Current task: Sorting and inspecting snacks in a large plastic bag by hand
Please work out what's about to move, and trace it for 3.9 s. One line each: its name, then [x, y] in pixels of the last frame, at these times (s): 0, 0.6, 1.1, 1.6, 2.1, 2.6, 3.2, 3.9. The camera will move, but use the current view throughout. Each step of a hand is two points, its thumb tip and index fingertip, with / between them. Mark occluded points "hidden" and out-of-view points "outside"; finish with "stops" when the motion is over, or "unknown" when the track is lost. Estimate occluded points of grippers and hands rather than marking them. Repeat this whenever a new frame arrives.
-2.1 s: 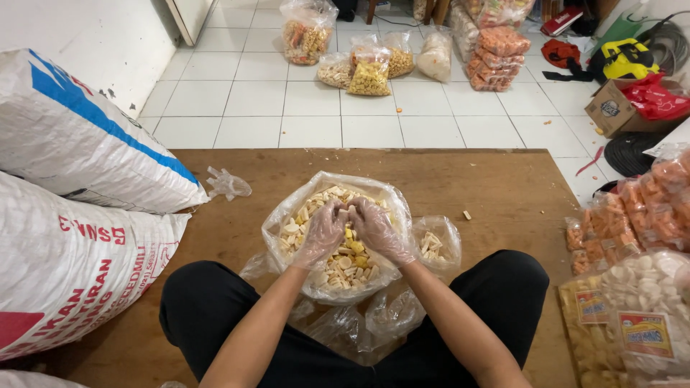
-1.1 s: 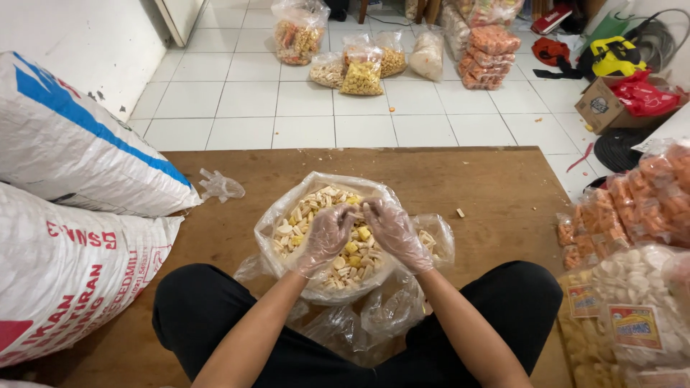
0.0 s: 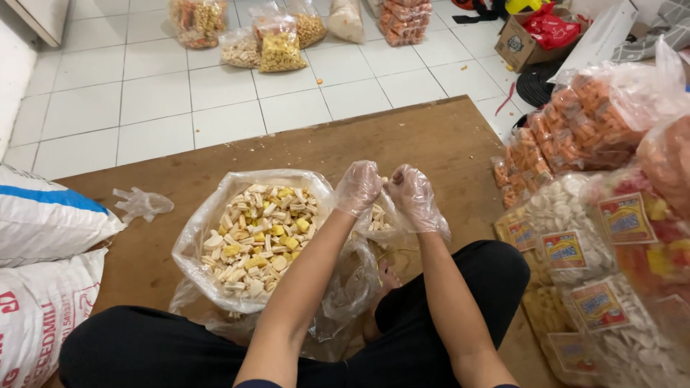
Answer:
left hand: [376, 174]/[370, 182] [346, 178]/[342, 180] [274, 255]/[266, 253] [277, 258]/[274, 268] [277, 268]/[275, 274] [286, 266]/[281, 271] [275, 255]/[274, 259] [268, 229]/[274, 226]
right hand: [384, 186]/[396, 181] [351, 185]/[356, 181] [269, 248]/[264, 234] [283, 266]/[289, 256] [283, 262]/[285, 256] [289, 260]/[292, 248] [276, 258]/[283, 265] [262, 240]/[262, 231]

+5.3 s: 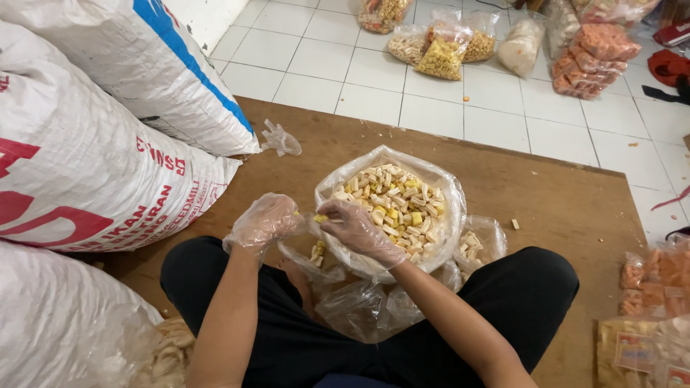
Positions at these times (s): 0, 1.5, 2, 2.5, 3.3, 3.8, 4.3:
left hand: [292, 208]/[283, 214] [398, 220]/[393, 222] [408, 234]/[393, 235] [396, 219]/[392, 224] [398, 217]/[400, 212] [386, 204]/[392, 193] [398, 193]/[397, 194]
right hand: [314, 227]/[315, 213] [404, 220]/[410, 221] [410, 226]/[413, 227] [411, 226]/[414, 231] [392, 227]/[396, 224] [390, 214]/[394, 213] [397, 202]/[394, 193]

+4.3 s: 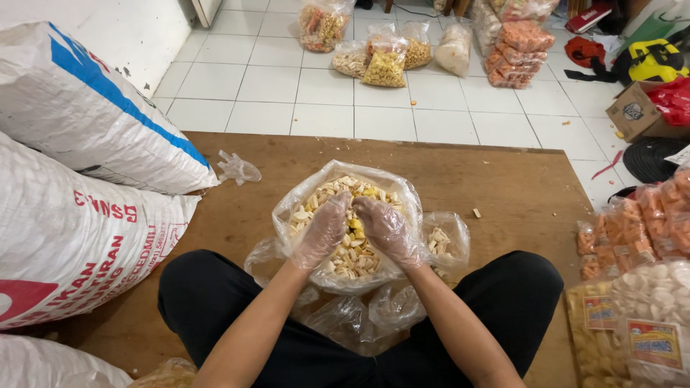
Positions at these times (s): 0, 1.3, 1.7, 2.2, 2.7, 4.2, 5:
left hand: [345, 204]/[345, 205] [244, 239]/[245, 249] [244, 247]/[242, 257] [249, 251]/[241, 261] [291, 223]/[289, 225] [357, 241]/[357, 246] [360, 236]/[352, 243]
right hand: [351, 212]/[347, 204] [277, 251]/[281, 243] [270, 264]/[275, 253] [274, 259]/[278, 248] [314, 227]/[318, 218] [370, 237]/[368, 241] [367, 239]/[371, 238]

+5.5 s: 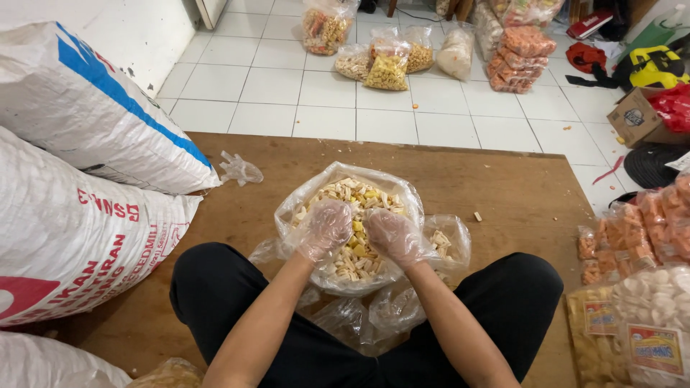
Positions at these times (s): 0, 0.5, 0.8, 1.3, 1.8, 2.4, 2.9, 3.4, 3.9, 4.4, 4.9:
pale snack stick: hidden hidden [312, 202] [253, 226] [278, 218] [435, 197] hidden hidden hidden hidden hidden
pale snack stick: hidden hidden [334, 207] [292, 230] [304, 220] [464, 196] [499, 204] hidden hidden hidden hidden
left hand: [337, 225]/[339, 213] [337, 209]/[332, 208] [304, 213]/[301, 208] [251, 225]/[247, 229] [279, 217]/[270, 222] [431, 195]/[426, 196] [466, 204]/[462, 200] [416, 210]/[412, 206] [349, 240]/[340, 233] [348, 245]/[344, 246] [357, 243]/[352, 241]
right hand: [381, 223]/[373, 220] [343, 216]/[349, 213] [331, 216]/[334, 212] [292, 236]/[295, 231] [306, 227]/[310, 221] [465, 205]/[469, 198] [489, 212]/[496, 199] [439, 206]/[441, 200] [354, 237]/[361, 226] [357, 247]/[355, 248] [357, 241]/[358, 234]

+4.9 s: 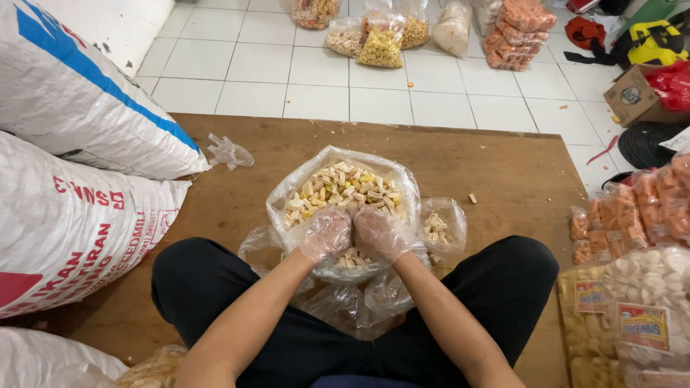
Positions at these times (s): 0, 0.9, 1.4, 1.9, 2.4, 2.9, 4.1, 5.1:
left hand: [355, 229]/[350, 227] [337, 222]/[337, 214] [342, 201]/[345, 201] [340, 199]/[343, 192] [341, 203]/[345, 188] [345, 204]/[341, 204] [459, 185]/[449, 187] [361, 214]/[356, 204]
right hand: [355, 227]/[355, 219] [356, 228]/[363, 232] [366, 209]/[373, 206] [361, 207]/[363, 207] [354, 203]/[361, 203] [358, 202]/[362, 199] [477, 190]/[480, 180] [388, 198]/[389, 191]

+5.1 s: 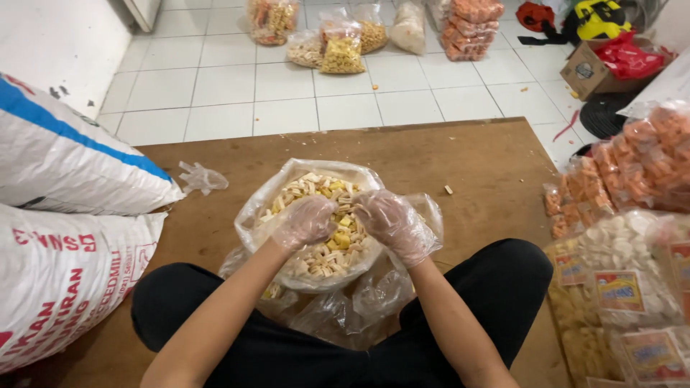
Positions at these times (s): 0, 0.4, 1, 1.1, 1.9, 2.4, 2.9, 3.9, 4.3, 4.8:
left hand: [335, 226]/[329, 217] [313, 243]/[309, 233] [324, 215]/[324, 241] [320, 231]/[320, 244] [321, 241]/[317, 251] [330, 241]/[332, 249] [323, 242]/[322, 248] [328, 232]/[327, 231] [338, 233]/[330, 230] [326, 206]/[325, 209]
right hand: [355, 207]/[355, 201] [329, 237]/[337, 226] [333, 227]/[337, 235] [335, 230]/[333, 228] [334, 226]/[342, 224] [343, 228]/[341, 221] [343, 227]/[339, 216] [341, 239]/[345, 242] [330, 227]/[333, 221] [324, 209]/[320, 201]

